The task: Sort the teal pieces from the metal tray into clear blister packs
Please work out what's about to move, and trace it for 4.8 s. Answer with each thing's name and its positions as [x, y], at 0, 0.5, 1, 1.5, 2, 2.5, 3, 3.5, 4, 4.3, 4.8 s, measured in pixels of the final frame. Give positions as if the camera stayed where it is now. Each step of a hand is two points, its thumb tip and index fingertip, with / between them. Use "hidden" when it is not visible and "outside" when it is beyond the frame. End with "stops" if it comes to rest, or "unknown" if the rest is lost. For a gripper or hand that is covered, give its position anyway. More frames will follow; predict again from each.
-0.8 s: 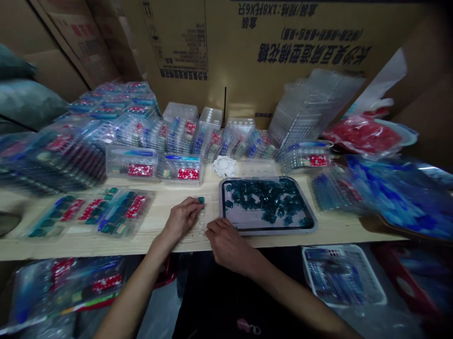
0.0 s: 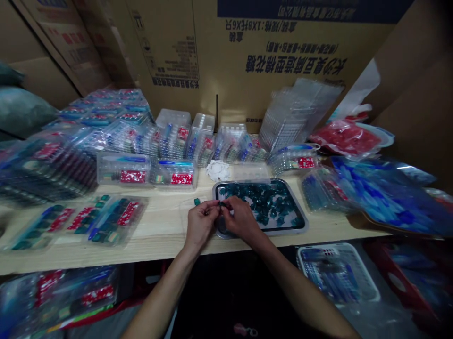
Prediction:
small teal piece: [220, 204] [215, 208] [209, 225] hidden hidden hidden hidden hidden hidden hidden hidden
small teal piece: hidden hidden hidden hidden [237, 201] [222, 203] [219, 204] [217, 207] [216, 209] [214, 208] [218, 210]
left hand: [223, 207]/[221, 202] [214, 210]/[216, 204] [207, 225]/[205, 221] [202, 216]/[208, 216] [207, 211]/[208, 205] [223, 206]/[219, 201] [221, 208]/[218, 201] [219, 211]/[217, 201] [217, 215]/[217, 203] [216, 212]/[215, 203] [218, 217]/[220, 205]
right hand: [224, 208]/[222, 207] [219, 213]/[214, 208] [214, 225]/[210, 225] [244, 209]/[241, 206] [235, 203]/[235, 202] [225, 208]/[224, 203] [222, 210]/[221, 208] [222, 211]/[220, 214] [222, 212]/[220, 214] [218, 211]/[219, 212] [223, 214]/[221, 215]

